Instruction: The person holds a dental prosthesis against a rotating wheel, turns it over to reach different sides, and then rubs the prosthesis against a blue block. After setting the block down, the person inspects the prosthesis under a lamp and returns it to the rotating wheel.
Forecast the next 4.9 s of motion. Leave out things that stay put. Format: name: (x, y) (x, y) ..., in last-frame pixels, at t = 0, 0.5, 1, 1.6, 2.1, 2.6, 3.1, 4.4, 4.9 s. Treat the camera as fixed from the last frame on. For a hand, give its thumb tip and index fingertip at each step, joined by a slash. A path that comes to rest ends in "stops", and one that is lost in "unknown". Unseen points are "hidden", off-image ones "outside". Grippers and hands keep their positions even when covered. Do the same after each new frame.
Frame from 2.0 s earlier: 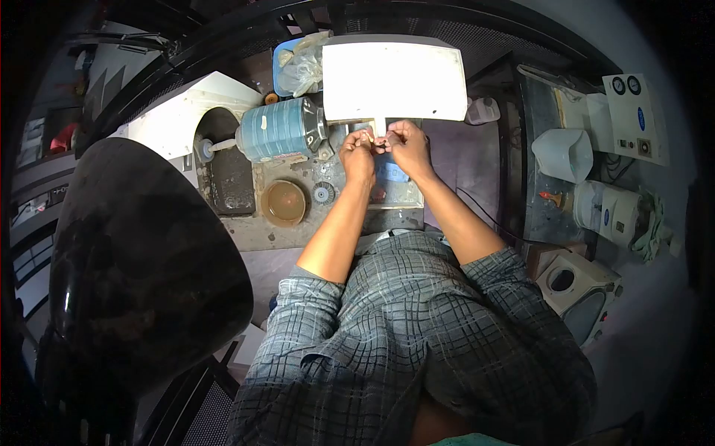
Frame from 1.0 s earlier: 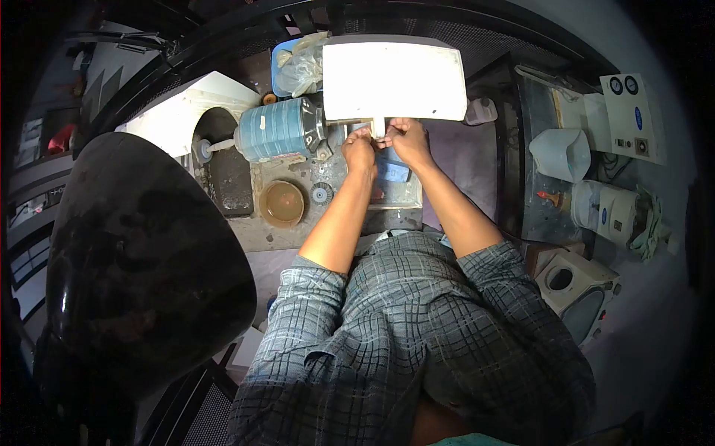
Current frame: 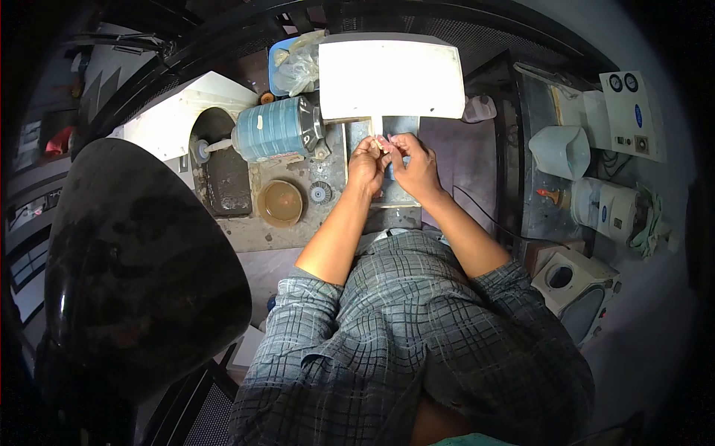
left hand: (377, 136)/(379, 133) (371, 132)/(376, 130) (364, 127)/(370, 127) (365, 130)/(368, 127) (364, 130)/(368, 129) (361, 122)/(367, 123) (362, 123)/(368, 124) (365, 131)/(368, 128) (369, 123)/(372, 127)
right hand: (394, 146)/(395, 140) (389, 131)/(390, 127) (388, 127)/(389, 123) (388, 133)/(387, 128) (386, 135)/(387, 130) (385, 127)/(384, 125) (385, 129)/(384, 125) (387, 135)/(386, 131) (386, 127)/(383, 126)

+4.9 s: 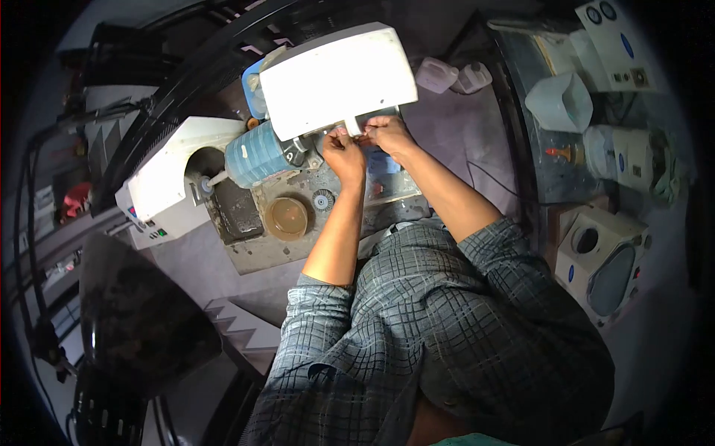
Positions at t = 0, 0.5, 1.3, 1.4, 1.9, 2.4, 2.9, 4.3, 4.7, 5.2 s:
pink dental prosthesis: (357, 137) (357, 140) (356, 142) (356, 143) (352, 143) (355, 139) (354, 140) (318, 187) (313, 202) (294, 235)
blue block: (383, 165) (383, 165) hidden hidden hidden hidden hidden (365, 141) (363, 142) (378, 162)
left hand: (345, 125)/(349, 128) (345, 126)/(350, 132) (347, 131)/(346, 135) (348, 135)/(347, 136) (344, 131)/(343, 137) (343, 125)/(349, 131) (343, 127)/(345, 133) (302, 190)/(299, 181) (299, 208)/(292, 198) (278, 246)/(271, 234)
right hand: (366, 123)/(363, 123) (366, 126)/(363, 126) (362, 137)/(358, 137) (362, 139)/(358, 138) (361, 138)/(355, 137) (366, 131)/(359, 130) (364, 141)/(355, 134) (363, 148)/(370, 124) (359, 149)/(372, 131) (384, 168)/(384, 143)

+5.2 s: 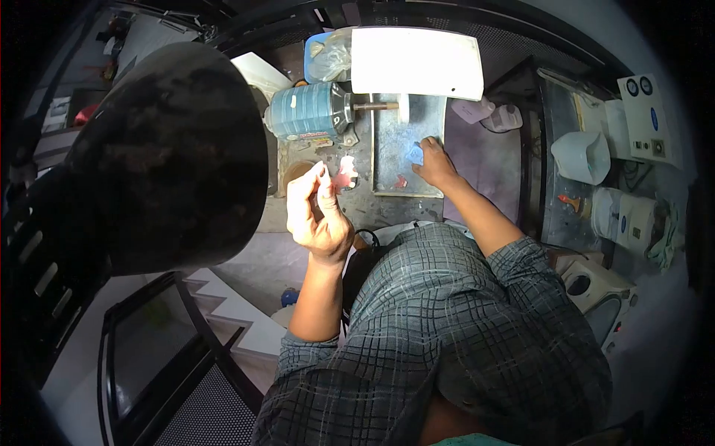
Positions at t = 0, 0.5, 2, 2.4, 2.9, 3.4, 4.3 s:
pink dental prosthesis: (344, 174) (334, 178) (309, 179) (343, 163) (387, 145) (401, 129) (403, 129)
left hand: (324, 180)/(321, 165) (315, 182)/(311, 170) (298, 174)/(296, 173) (302, 182)/(297, 179) (379, 128)/(375, 131) (395, 112)/(397, 117) (402, 116)/(400, 122)
right hand: (416, 164)/(422, 141) (417, 166)/(421, 146) (419, 167)/(421, 146) (419, 168)/(421, 147) (393, 135)/(385, 140) (408, 124)/(402, 123) (406, 131)/(400, 127)

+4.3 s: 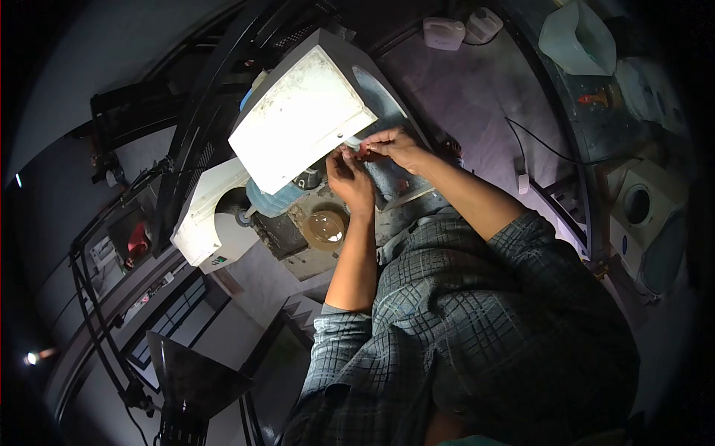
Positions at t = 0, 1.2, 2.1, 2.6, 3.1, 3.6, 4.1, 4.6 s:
right hand: (368, 144)/(361, 142) (366, 128)/(363, 130) (369, 147)/(361, 143) (367, 142)/(362, 141) (366, 130)/(362, 130) (367, 132)/(364, 132) (369, 145)/(362, 142) (367, 138)/(362, 137)

